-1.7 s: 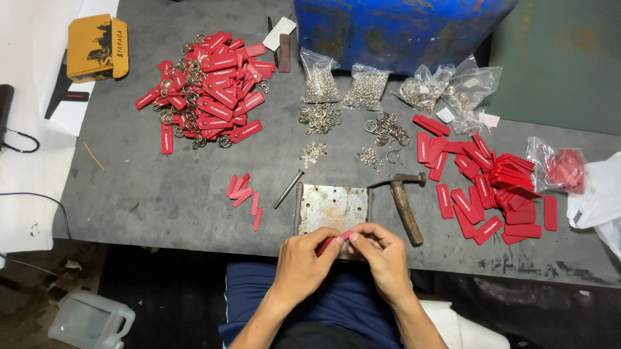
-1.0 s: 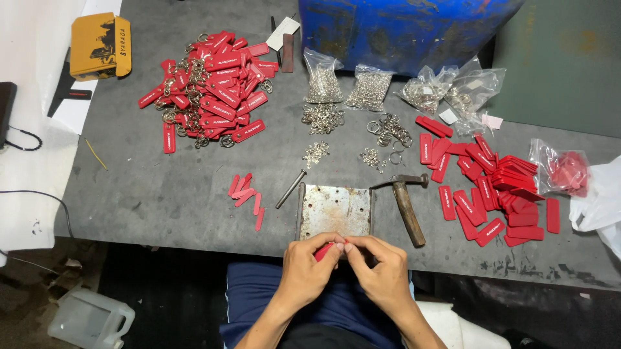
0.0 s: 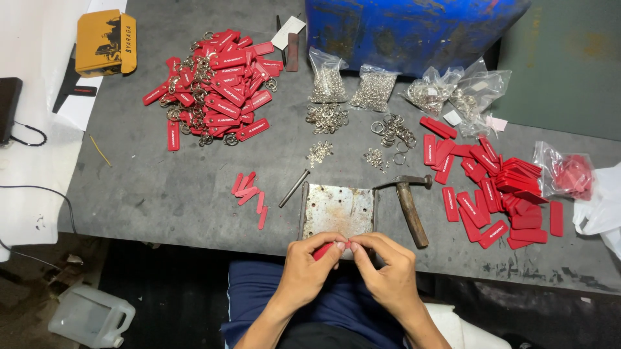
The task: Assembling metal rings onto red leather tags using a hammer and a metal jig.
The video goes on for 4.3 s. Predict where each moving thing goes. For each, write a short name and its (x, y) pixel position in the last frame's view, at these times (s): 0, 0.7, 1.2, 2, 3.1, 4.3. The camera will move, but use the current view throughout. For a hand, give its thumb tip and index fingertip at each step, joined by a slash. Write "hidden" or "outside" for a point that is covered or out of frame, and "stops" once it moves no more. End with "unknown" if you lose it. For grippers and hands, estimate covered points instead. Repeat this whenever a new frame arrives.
red leather tag with strap: (324, 250) (324, 252) (323, 248) (334, 252) (338, 229) (338, 218)
left hand: (341, 246)/(347, 245) (340, 248)/(347, 249) (341, 243)/(346, 243) (340, 249)/(339, 271) (340, 228)/(344, 240) (341, 216)/(344, 227)
right hand: (354, 245)/(351, 245) (353, 245)/(350, 245) (355, 244)/(353, 240) (362, 246)/(350, 247) (414, 172)/(410, 169) (397, 161)/(410, 147)

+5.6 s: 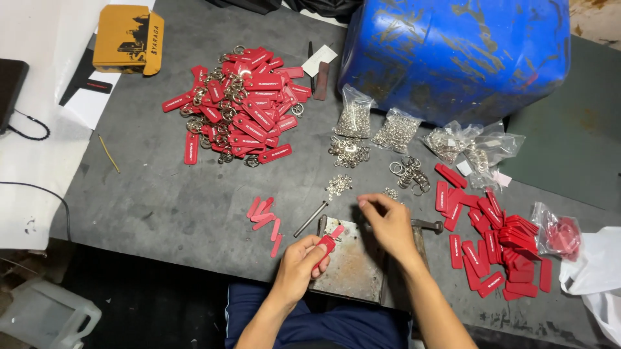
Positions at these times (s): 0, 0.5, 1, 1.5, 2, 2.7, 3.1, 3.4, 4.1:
red leather tag with strap: (325, 248) (317, 245) (320, 247) (331, 261) (349, 255) (351, 260) stops
metal key ring: (363, 202) (370, 195) (379, 188) (384, 269) (380, 261) stops
metal swivel clasp: hidden hidden (380, 184) (381, 262) (381, 273) (365, 274) stops
left hand: (325, 246)/(323, 256) (316, 244)/(317, 254) (320, 246)/(320, 258) (333, 260)/(340, 265) (350, 259)/(345, 255) (360, 275)/(366, 265) (364, 279)/(367, 272) stops
right hand: (361, 202)/(357, 200) (369, 167)/(362, 171) (386, 189)/(387, 188) (388, 261)/(389, 263) (387, 270)/(389, 270) (367, 276)/(367, 265) (369, 276)/(368, 265) (372, 275)/(370, 270) (374, 279)/(373, 281)

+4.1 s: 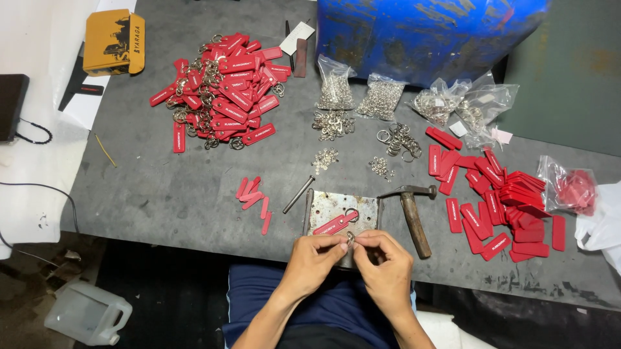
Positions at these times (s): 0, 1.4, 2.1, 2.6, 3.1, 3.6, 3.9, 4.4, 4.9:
red leather tag with strap: (332, 226) (337, 220) (344, 232) (347, 240) (339, 243) (341, 250) (342, 251) (337, 251) (337, 259)
metal key ring: (351, 215) (346, 209) (361, 227) (357, 238) (347, 233) hidden hidden hidden hidden
metal swivel clasp: (351, 239) (343, 232) (379, 227) (379, 230) (371, 231) (370, 233) (370, 235) (367, 243) (364, 252)
left hand: (346, 247)/(350, 239) (341, 233)/(341, 229) (349, 235)/(349, 230) (345, 231)/(349, 236) (340, 244)/(346, 239) (344, 250)/(351, 246) (347, 252)/(352, 248) (344, 252)/(345, 252) (345, 257)/(348, 262)
right hand: (358, 243)/(356, 244) (343, 227)/(341, 225) (385, 222)/(385, 216) (386, 223)/(384, 219) (378, 225)/(378, 219) (376, 229)/(372, 224) (375, 230)/(371, 224) (355, 247)/(355, 247) (353, 257)/(349, 249)

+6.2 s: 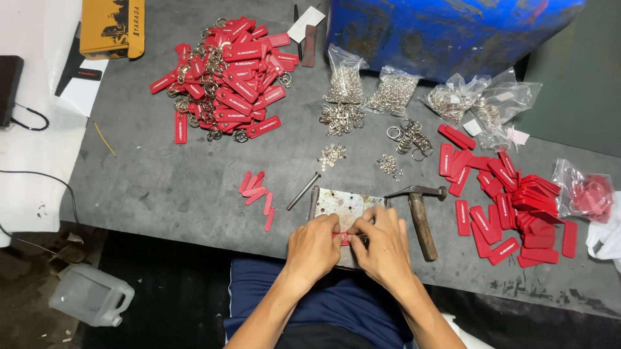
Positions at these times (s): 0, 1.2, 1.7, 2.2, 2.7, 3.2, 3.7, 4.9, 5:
right hand: (352, 237)/(354, 238) (350, 242)/(353, 237) (350, 238)/(352, 237) (353, 238)/(352, 237) (348, 156)/(350, 154) (347, 223)/(351, 226) (349, 240)/(352, 241) (357, 246)/(353, 236) (356, 247)/(353, 238)

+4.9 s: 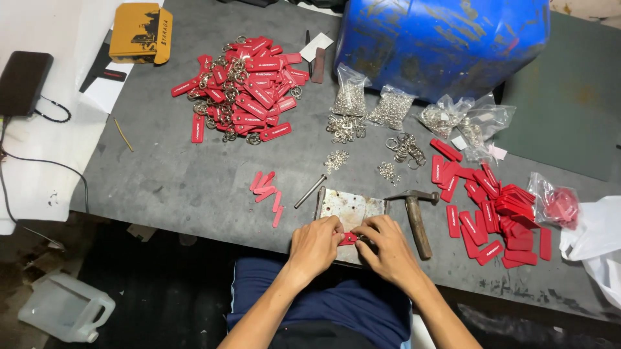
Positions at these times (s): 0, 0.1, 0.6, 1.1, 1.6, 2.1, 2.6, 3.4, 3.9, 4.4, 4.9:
red leather tag with strap: (345, 238) (347, 239) (353, 235) (355, 230) (346, 226) (344, 223) (354, 221) (349, 226) stops
steel rivet punch: (310, 191) (310, 191) (310, 191) (310, 191) (314, 185) (311, 176) (349, 210) (357, 219) (359, 217) (357, 217) (314, 180)
wooden-handled hammer: (416, 219) (416, 219) (416, 219) (416, 219) (416, 219) (416, 219) (416, 219) (417, 215) (398, 235) (393, 239) (418, 215)
left hand: (339, 235)/(338, 236) (339, 235)/(338, 236) (345, 236)/(345, 235) (349, 233)/(350, 226) (314, 195)/(314, 182) (310, 187)/(308, 180) (349, 214)/(357, 210) (350, 219)/(361, 219) (341, 220)/(358, 214) (345, 219)/(359, 219) (315, 188)/(312, 180)
right hand: (357, 241)/(353, 232) (356, 242)/(354, 234) (364, 237)/(361, 233) (360, 235)/(362, 227) (357, 233)/(360, 225) (355, 231)/(357, 222) (354, 229)/(358, 220) (413, 220)/(425, 221) (387, 262)/(399, 247) (386, 267)/(395, 268) (417, 229)/(428, 217)

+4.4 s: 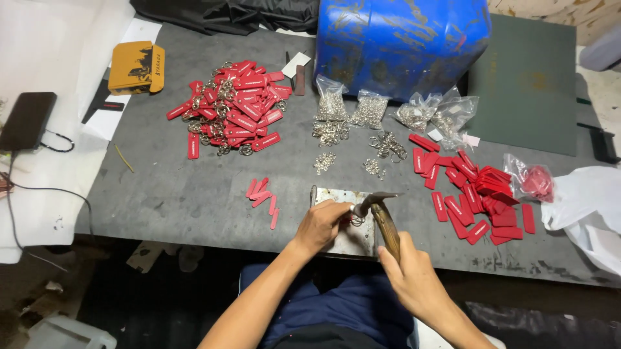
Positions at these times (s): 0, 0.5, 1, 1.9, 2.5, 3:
red leather tag with strap: (344, 219) (344, 219) (349, 218) (355, 230) (359, 227) (348, 223)
metal key ring: (356, 220) (356, 220) hidden hidden (373, 232) (362, 221)
metal swivel clasp: (358, 220) (358, 220) hidden hidden (376, 227) (365, 220)
steel rivet punch: (350, 210) (307, 181) (304, 194) stops
wooden-handled hammer: (385, 225) (408, 205) stops
left hand: (340, 214)/(352, 211) (310, 189)/(306, 182) (350, 222)/(342, 222) (362, 232)/(364, 239) (363, 232)/(370, 231) (354, 223)/(358, 230)
right hand: (381, 250)/(390, 252) (409, 218)/(417, 205) (361, 221)/(359, 220) (372, 227)/(369, 227) (371, 227)/(365, 228) (384, 209)/(363, 216)

